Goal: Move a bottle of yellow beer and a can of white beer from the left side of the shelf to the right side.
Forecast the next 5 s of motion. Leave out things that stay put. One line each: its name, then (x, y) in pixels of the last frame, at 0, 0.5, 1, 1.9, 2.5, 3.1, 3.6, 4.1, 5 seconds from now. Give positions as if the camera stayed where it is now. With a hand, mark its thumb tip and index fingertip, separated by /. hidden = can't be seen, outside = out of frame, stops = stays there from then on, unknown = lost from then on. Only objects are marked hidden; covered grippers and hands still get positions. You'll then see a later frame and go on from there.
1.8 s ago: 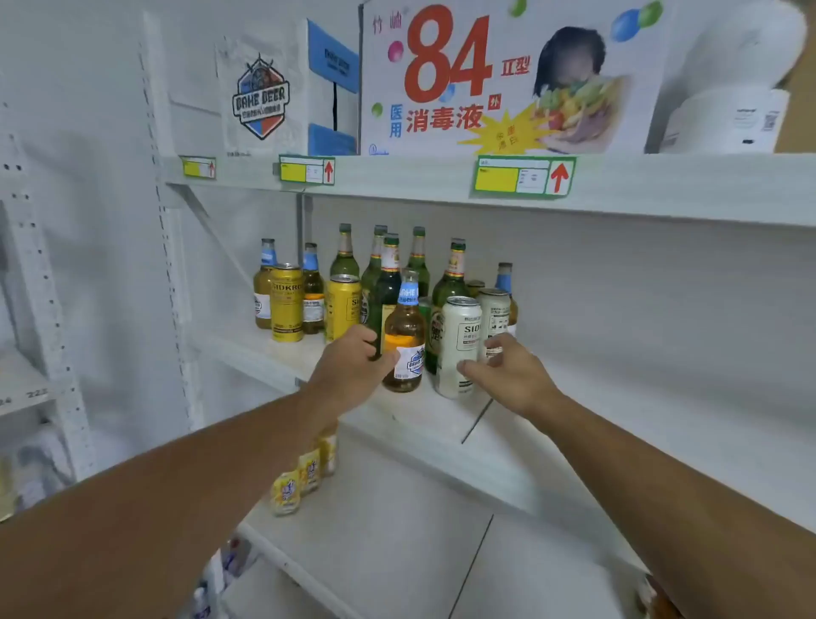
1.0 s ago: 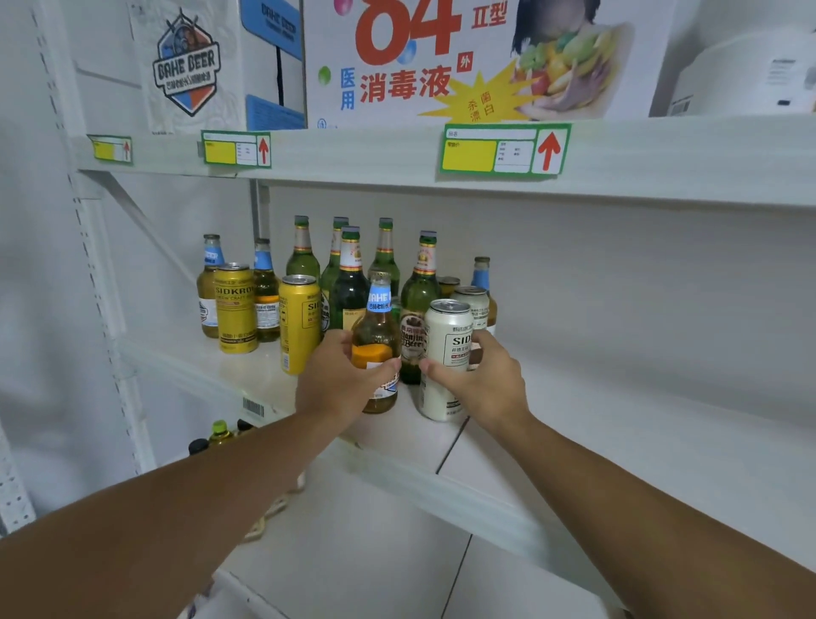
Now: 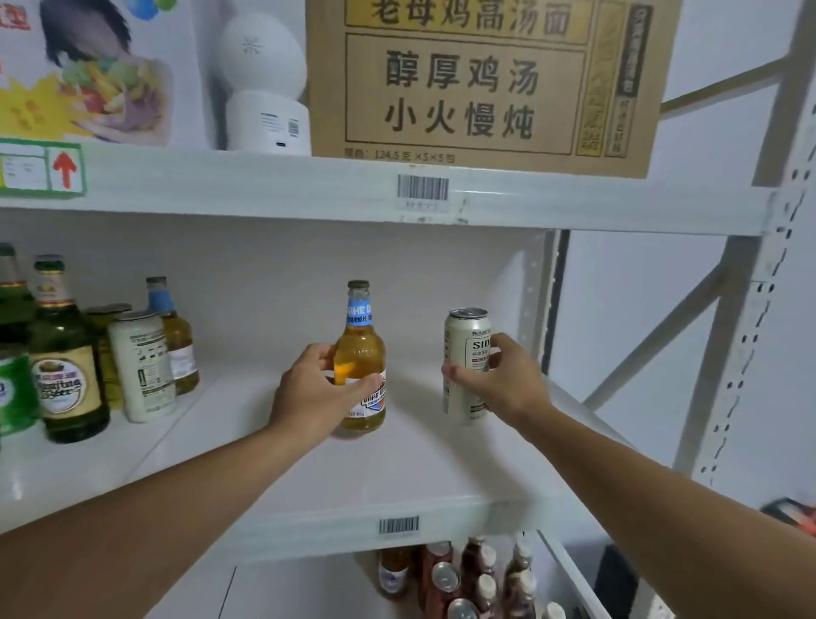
yellow beer bottle with blue neck label: (360, 365) (464, 358) (472, 350) (472, 334) stops
white beer can: (467, 365) (556, 354) (541, 348) (532, 332) (526, 323) stops
green beer bottle: outside outside outside outside outside outside outside outside (18, 367)
white beer can: (143, 366) (143, 366) (143, 366) (143, 366) (143, 366) (143, 366) (143, 366) (148, 362) (256, 360)
left hand: (381, 379)/(348, 360) (482, 368)/(449, 350) (487, 360)/(459, 345) (487, 344)/(458, 330) (374, 395)/(367, 379) (91, 455)/(89, 441) outside outside (92, 396)/(56, 376)
right hand: (445, 368)/(472, 354) (529, 356)/(551, 350) (520, 351)/(538, 341) (511, 341)/(528, 331) (434, 389)/(437, 370) (188, 429)/(211, 396) (124, 386)/(168, 354) (116, 370)/(158, 338) (230, 367)/(266, 348)

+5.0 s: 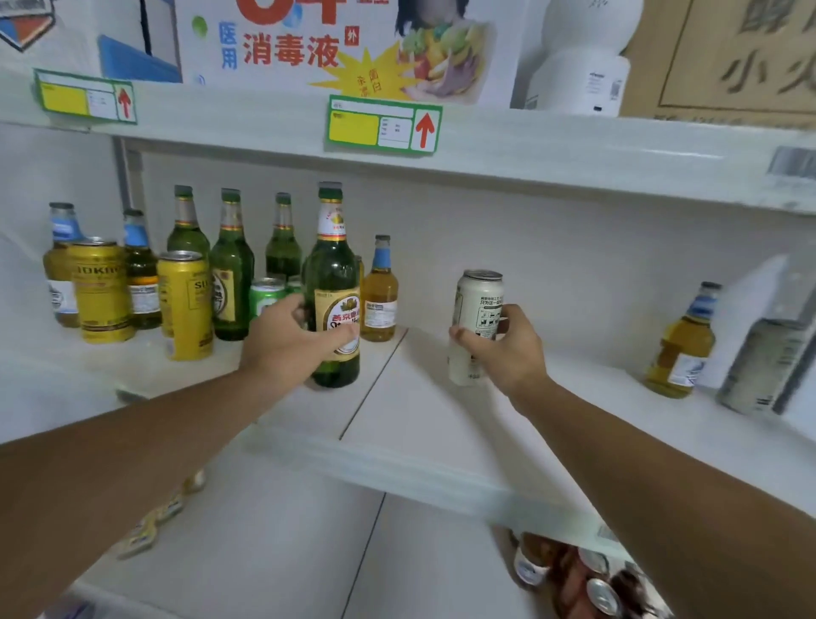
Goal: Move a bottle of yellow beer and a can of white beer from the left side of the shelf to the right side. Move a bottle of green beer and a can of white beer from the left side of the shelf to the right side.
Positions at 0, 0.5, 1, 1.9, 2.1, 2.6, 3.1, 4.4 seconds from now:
green beer bottle: (331, 296) (486, 326) (637, 344) (636, 330) (628, 324) stops
white beer can: (476, 327) (659, 365) outside (806, 394) (801, 389) stops
left hand: (357, 330)/(331, 308) (514, 360)/(480, 337) (673, 381)/(620, 360) (657, 356)/(623, 336) (648, 350)/(615, 331) (642, 345)/(611, 324) (630, 357)/(585, 333) (329, 394)/(314, 360)
right hand: (456, 329)/(484, 317) (642, 365)/(676, 349) (813, 409)/outside (790, 388)/outside (782, 384)/outside (775, 381)/(812, 375) (795, 404)/outside (408, 394)/(419, 368)

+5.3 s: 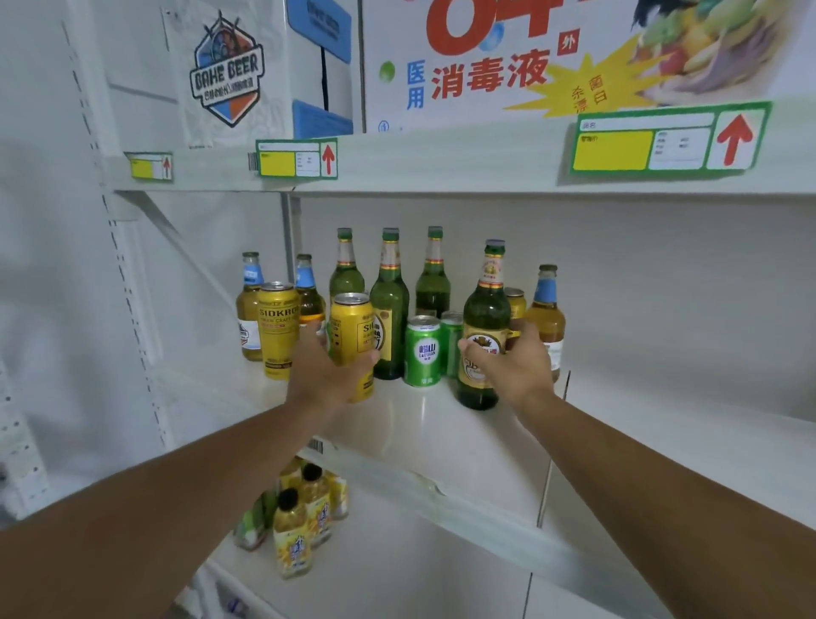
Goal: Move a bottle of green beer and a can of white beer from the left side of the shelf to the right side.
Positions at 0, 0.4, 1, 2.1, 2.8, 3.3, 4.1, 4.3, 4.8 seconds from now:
yellow beer can: (352, 345) (353, 350) (492, 393) outside outside (807, 374) (799, 373) stops
green beer bottle: (483, 332) (489, 336) (700, 398) outside outside outside outside stops
left hand: (382, 350)/(333, 324) (381, 347)/(351, 333) (526, 390)/(495, 372) outside outside/(804, 374) outside/(787, 361) (801, 443)/(747, 390) (806, 480)/(752, 421) (669, 507)/(625, 437)
right hand: (461, 343)/(499, 326) (465, 347)/(497, 329) (648, 408)/(713, 382) outside outside outside outside outside (773, 527)/(754, 465)

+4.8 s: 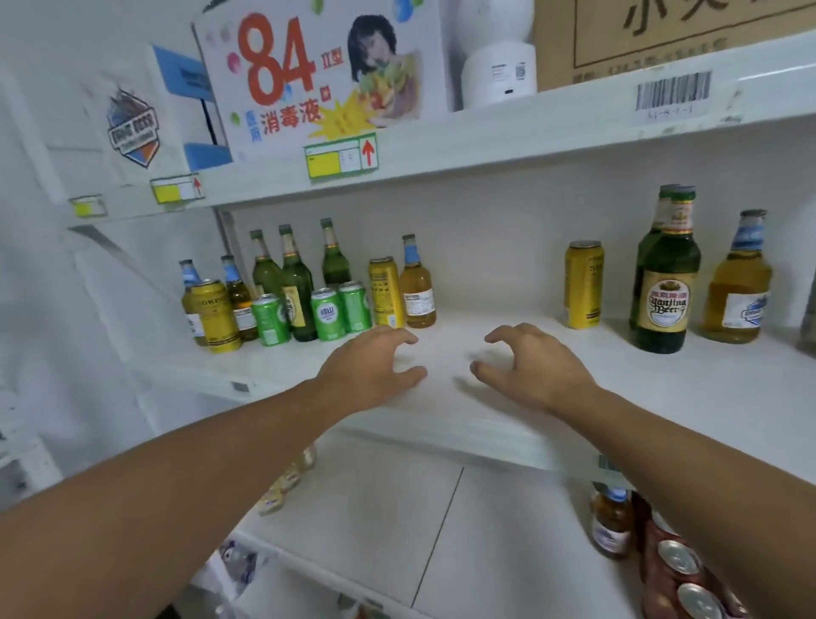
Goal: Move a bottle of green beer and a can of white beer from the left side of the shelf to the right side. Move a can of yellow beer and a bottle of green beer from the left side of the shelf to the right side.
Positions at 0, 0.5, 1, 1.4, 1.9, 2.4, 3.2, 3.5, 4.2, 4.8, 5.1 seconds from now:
yellow beer can: (216, 316) (216, 316) (216, 316) (216, 316) (221, 315) (233, 316) (452, 319) (521, 320) (579, 300) (584, 293) (584, 293)
small green beer can: (270, 320) (270, 320) (270, 320) (270, 320) (264, 317) (293, 317) (576, 330) (645, 336) (655, 321) (644, 320) (594, 328)
left hand: (426, 366)/(416, 334) (239, 389)/(237, 365) (197, 371)/(190, 352) (209, 328)/(185, 320) (229, 321)/(214, 316) (239, 325)/(232, 313) (470, 329)/(456, 320) (542, 331)/(522, 318) (599, 312)/(583, 305) (586, 324)/(549, 294) (502, 327)/(494, 310)
right hand: (468, 361)/(484, 336) (310, 364)/(334, 343) (249, 342)/(272, 328) (237, 328)/(269, 306) (240, 318)/(275, 312) (268, 318)/(297, 308) (545, 326)/(593, 312) (616, 331)/(666, 318) (627, 320)/(671, 302) (619, 320)/(656, 299) (574, 330)/(607, 312)

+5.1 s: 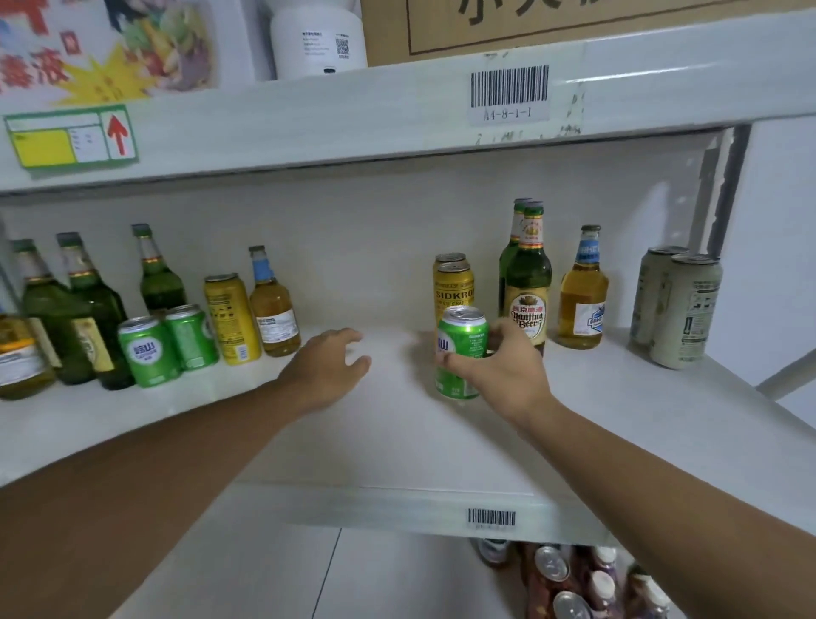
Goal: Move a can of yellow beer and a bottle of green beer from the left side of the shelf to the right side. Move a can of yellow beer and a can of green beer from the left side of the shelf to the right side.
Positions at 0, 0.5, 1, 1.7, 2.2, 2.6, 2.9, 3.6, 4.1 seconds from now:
small green beer can: (462, 352) (385, 344) (396, 315) stops
left hand: (369, 356)/(361, 335) (311, 356)/(313, 340) (308, 351)/(315, 335) (299, 365)/(305, 348) (187, 412)/(191, 385) (11, 463)/(15, 429) outside (86, 339)/(73, 325) (114, 326)/(104, 328)
right hand: (441, 358)/(473, 334) (370, 348)/(397, 330) (374, 317)/(404, 308) (352, 362)/(378, 330) (275, 409)/(315, 360) (157, 436)/(206, 375) (113, 425)/(161, 373) (187, 344)/(215, 320) (202, 316)/(244, 304)

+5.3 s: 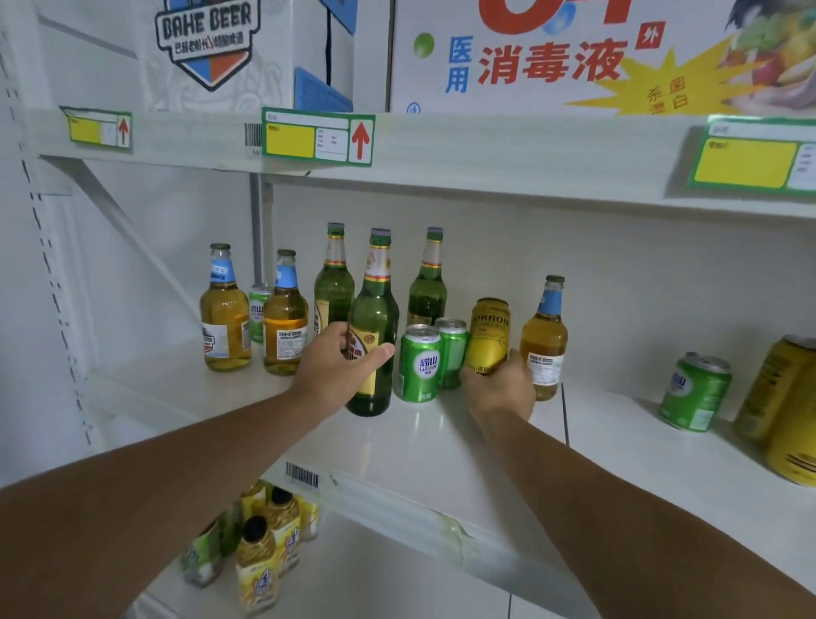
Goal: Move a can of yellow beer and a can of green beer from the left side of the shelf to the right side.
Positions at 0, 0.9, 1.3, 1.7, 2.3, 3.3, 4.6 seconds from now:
green beer bottle: (372, 332) (418, 360) (555, 398) (776, 463) (791, 428) (788, 414) outside
yellow beer can: (487, 342) (624, 387) outside outside outside outside outside
left hand: (389, 345)/(371, 338) (437, 384)/(419, 367) (595, 433)/(555, 400) outside/(776, 476) outside/(785, 430) outside/(786, 419) outside
right hand: (460, 371)/(492, 359) (579, 421)/(631, 390) (806, 520)/outside outside outside outside outside

